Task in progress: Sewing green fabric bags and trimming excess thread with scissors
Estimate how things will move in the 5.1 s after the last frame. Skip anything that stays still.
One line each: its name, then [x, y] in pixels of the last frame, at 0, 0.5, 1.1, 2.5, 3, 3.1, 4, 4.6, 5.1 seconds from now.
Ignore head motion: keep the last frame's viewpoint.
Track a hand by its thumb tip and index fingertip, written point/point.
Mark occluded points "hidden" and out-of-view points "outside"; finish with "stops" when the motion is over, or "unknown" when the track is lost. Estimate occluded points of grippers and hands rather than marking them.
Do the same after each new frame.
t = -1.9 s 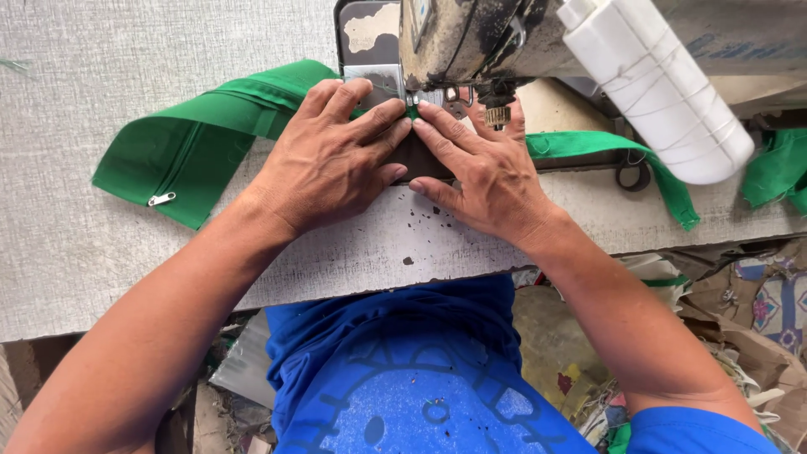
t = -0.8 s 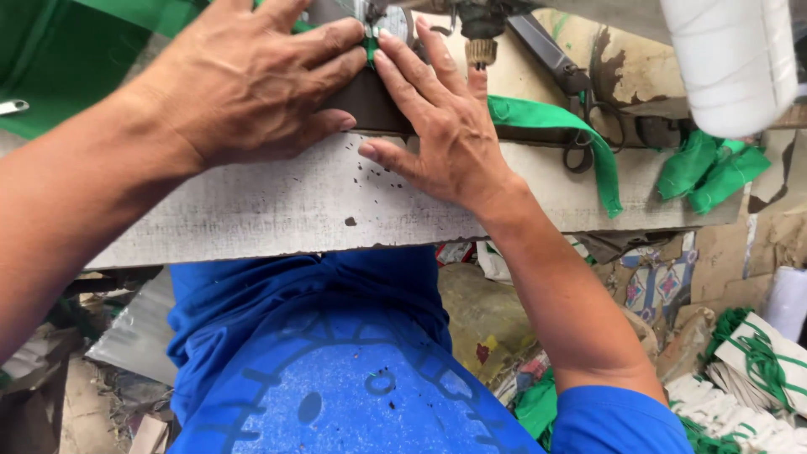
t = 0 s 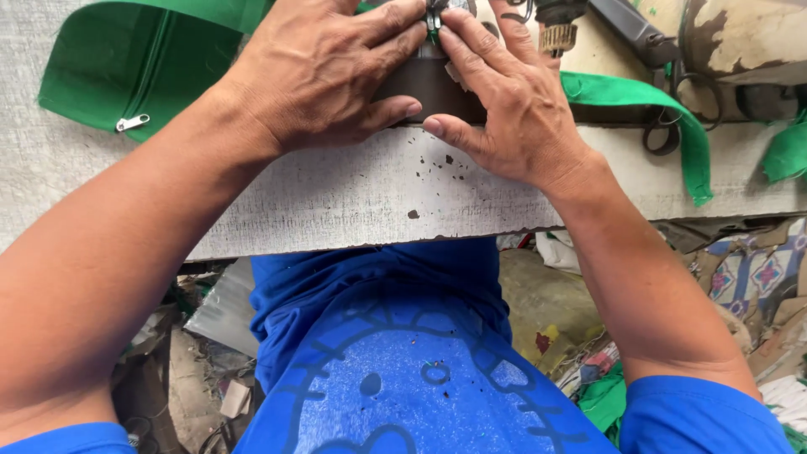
green fabric panel with zipper: [170, 44] [152, 64] [150, 53] [201, 7] [104, 80] [84, 74] [136, 142] [130, 143] [147, 156]
narrow green fabric strip: [643, 95] [643, 95] [643, 95] [597, 96] [493, 139] stops
large dark metal scissors: [656, 53] [656, 53] [656, 53] [656, 53] [656, 53] [648, 11] [484, 211] [526, 185] [586, 86]
left hand: [413, 107]/[422, 21] [412, 88]/[418, 10] [410, 94]/[417, 10] [371, 82]/[375, 81] [354, 185]/[319, 154] [317, 141]/[313, 152] [316, 115]/[304, 131] [315, 135]/[306, 133] [378, 245]/[392, 224]
right hand: [425, 120]/[445, 30] [766, 154]/outside [738, 151]/[775, 117] [575, 150]/[629, 97] [603, 34]/outside [601, 20]/outside [378, 158]/[420, 160] [440, 141]/[465, 157] [494, 126]/[498, 68]

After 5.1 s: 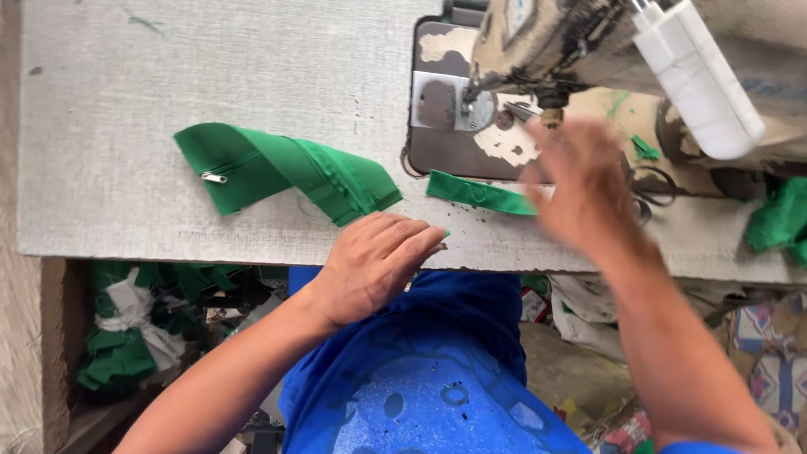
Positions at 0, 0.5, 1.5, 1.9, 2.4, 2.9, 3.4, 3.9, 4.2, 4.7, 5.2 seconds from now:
green fabric panel with zipper: [296, 166] [363, 194] [434, 306] [725, 398] hidden hidden hidden hidden hidden hidden hidden
left hand: [435, 245]/[446, 233] [316, 186]/[305, 146] [389, 256]/[382, 245] [798, 346]/[780, 338] [695, 277]/[729, 268] [712, 276]/[745, 267] [690, 301]/[729, 290] [599, 342]/[604, 341] [602, 340]/[604, 338] [600, 331]/[600, 332] outside/[701, 401]
right hand: [521, 181]/[526, 138] [527, 243]/[531, 218] [545, 378]/[538, 368] [714, 409]/[715, 390] unknown

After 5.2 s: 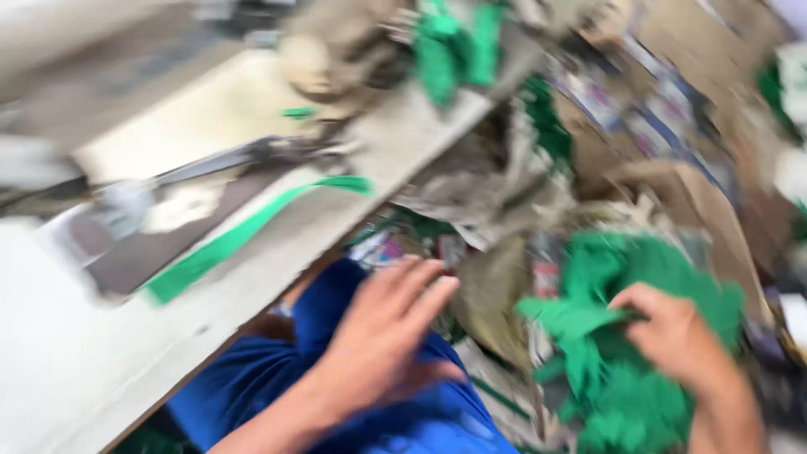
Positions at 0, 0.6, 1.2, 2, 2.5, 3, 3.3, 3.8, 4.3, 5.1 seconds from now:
green fabric panel with zipper: [580, 322] outside outside outside outside outside outside outside outside outside
narrow green fabric strip: [252, 224] [252, 224] [284, 207] [195, 339] [59, 386] [56, 398] [50, 401] [42, 397] outside outside
left hand: [465, 381]/[451, 283] outside outside [43, 429]/[81, 429] [14, 394]/[27, 404] [29, 395]/[41, 404] [29, 388]/[43, 394] [38, 383]/[46, 391] [120, 376]/[136, 367] [123, 357]/[138, 353]
right hand: [637, 334]/[614, 316] [272, 351]/[269, 346] [202, 286]/[172, 264] [98, 352]/[79, 332] [152, 345]/[140, 324] [156, 364]/[143, 343] [149, 332]/[123, 328] [139, 349]/[130, 347] [155, 378]/[146, 344] [174, 365]/[172, 325]

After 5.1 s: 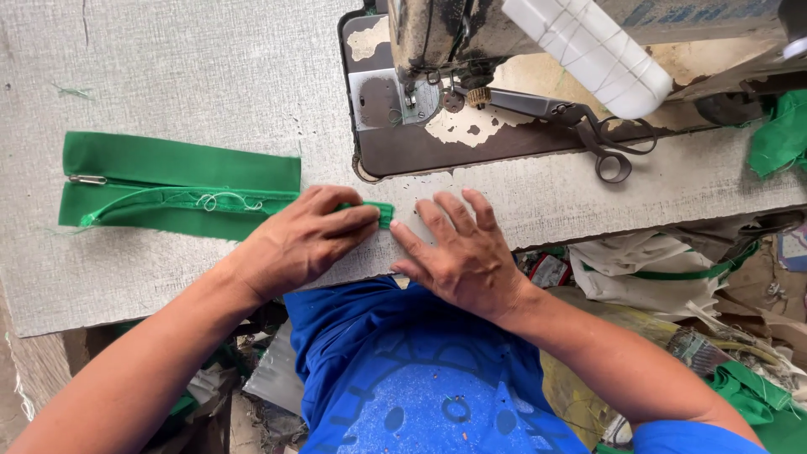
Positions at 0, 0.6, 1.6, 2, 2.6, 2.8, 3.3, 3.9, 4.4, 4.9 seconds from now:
green fabric panel with zipper: [195, 180] [214, 135] [239, 120] [256, 117] [286, 128] [277, 125] [253, 119] [284, 88] [145, 164] [103, 234]
narrow green fabric strip: [233, 201] [258, 139] [260, 125] [262, 126] [277, 116] [399, 97] [256, 103] [264, 106] [191, 151] [186, 220]
large dark metal scissors: [567, 115] [567, 115] [567, 115] [567, 115] [567, 115] [567, 115] [567, 115] [567, 115] [568, 107] [429, 281]
left hand: [365, 234]/[370, 235] [394, 142]/[399, 143] [392, 126]/[406, 117] [390, 133]/[404, 123] [378, 117]/[401, 116] [372, 114]/[392, 117] [372, 94]/[384, 106] [362, 103]/[397, 94] [296, 83]/[317, 69] [268, 149]/[290, 119]
right hand: [392, 265]/[399, 226] [431, 161]/[442, 130] [691, 126]/[746, 78] [683, 141]/[760, 84] [691, 131]/[746, 92] [684, 125]/[743, 89] [682, 123]/[729, 88] [672, 145]/[729, 100] [625, 151]/[608, 117] [461, 356]/[425, 328]

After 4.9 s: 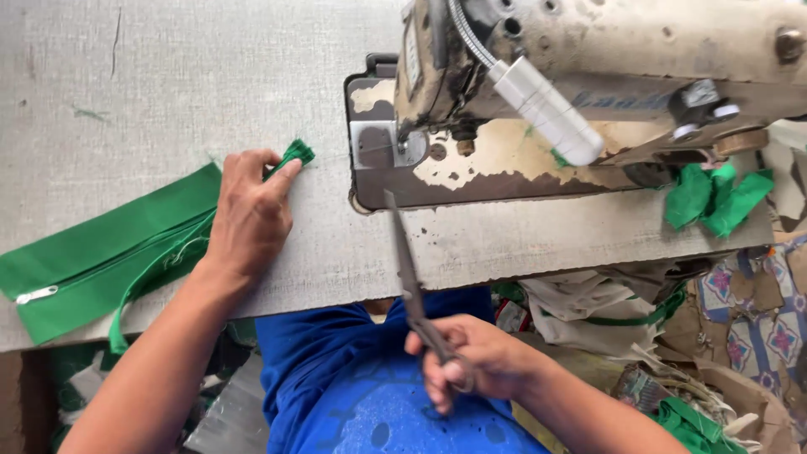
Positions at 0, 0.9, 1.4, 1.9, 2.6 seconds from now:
green fabric panel with zipper: [126, 246] [112, 245] [98, 221] [108, 223] [106, 219]
narrow green fabric strip: [189, 242] [179, 244] [153, 234] stops
large dark metal scissors: [415, 309] [345, 277] [401, 311] [423, 313] [418, 316]
left hand: [275, 184]/[299, 160] [280, 187]/[297, 173] [279, 233]/[295, 218] [286, 256]/[303, 248] [282, 264]/[297, 261]
right hand: [446, 374]/[412, 352] [356, 328]/[337, 315] [429, 373]/[409, 355] [459, 386]/[440, 362] [453, 383]/[438, 361]

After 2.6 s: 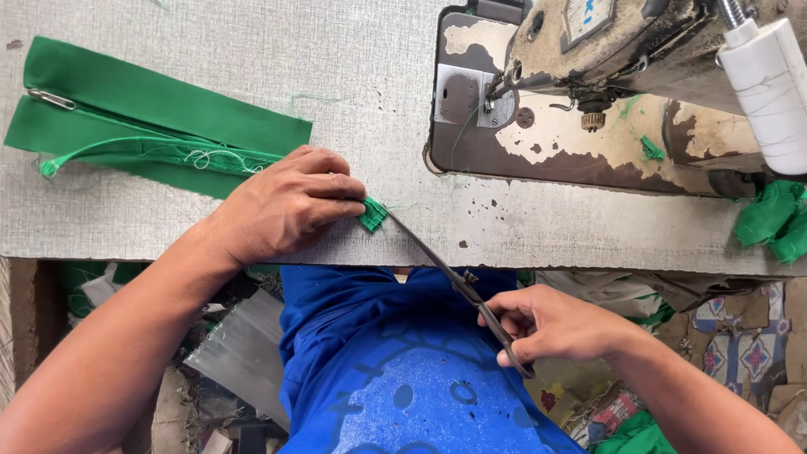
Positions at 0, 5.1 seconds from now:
right hand: [500, 365]/[484, 339] outside

